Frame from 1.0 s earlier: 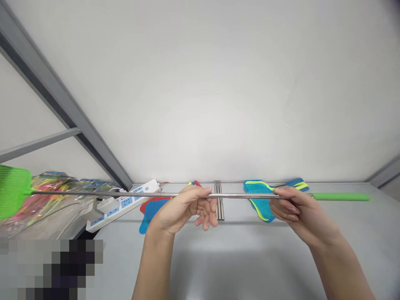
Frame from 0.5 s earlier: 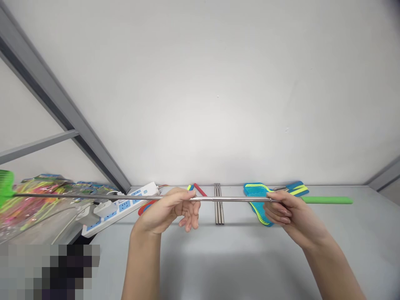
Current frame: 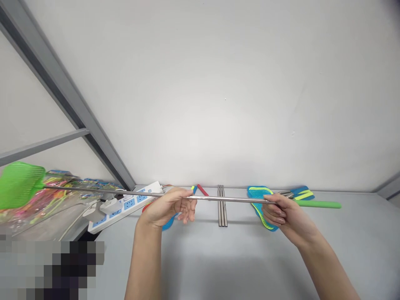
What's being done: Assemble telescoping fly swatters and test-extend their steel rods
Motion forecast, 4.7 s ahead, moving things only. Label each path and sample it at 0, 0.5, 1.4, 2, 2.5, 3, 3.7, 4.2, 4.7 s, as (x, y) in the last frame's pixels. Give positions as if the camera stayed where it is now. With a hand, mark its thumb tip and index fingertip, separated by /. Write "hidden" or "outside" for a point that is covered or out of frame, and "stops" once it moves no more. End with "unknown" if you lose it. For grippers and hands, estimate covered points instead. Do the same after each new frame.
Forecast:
green telescoping fly swatter: (174, 196) (178, 196) (232, 203) (275, 191) (301, 212) (313, 217) (322, 215) stops
left hand: (193, 192)/(193, 209) (197, 190)/(196, 209) (243, 199)/(245, 218) (187, 175)/(198, 177) (217, 184)/(232, 191) (232, 194)/(250, 200) (176, 181)/(199, 168) (183, 193)/(193, 182) (183, 197)/(195, 184)
right hand: (266, 196)/(285, 212) (273, 193)/(293, 211) (245, 200)/(255, 219) (287, 188)/(297, 206) (261, 190)/(268, 210) (253, 196)/(257, 214) (258, 196)/(255, 222) (254, 200)/(256, 233) (251, 201)/(253, 235)

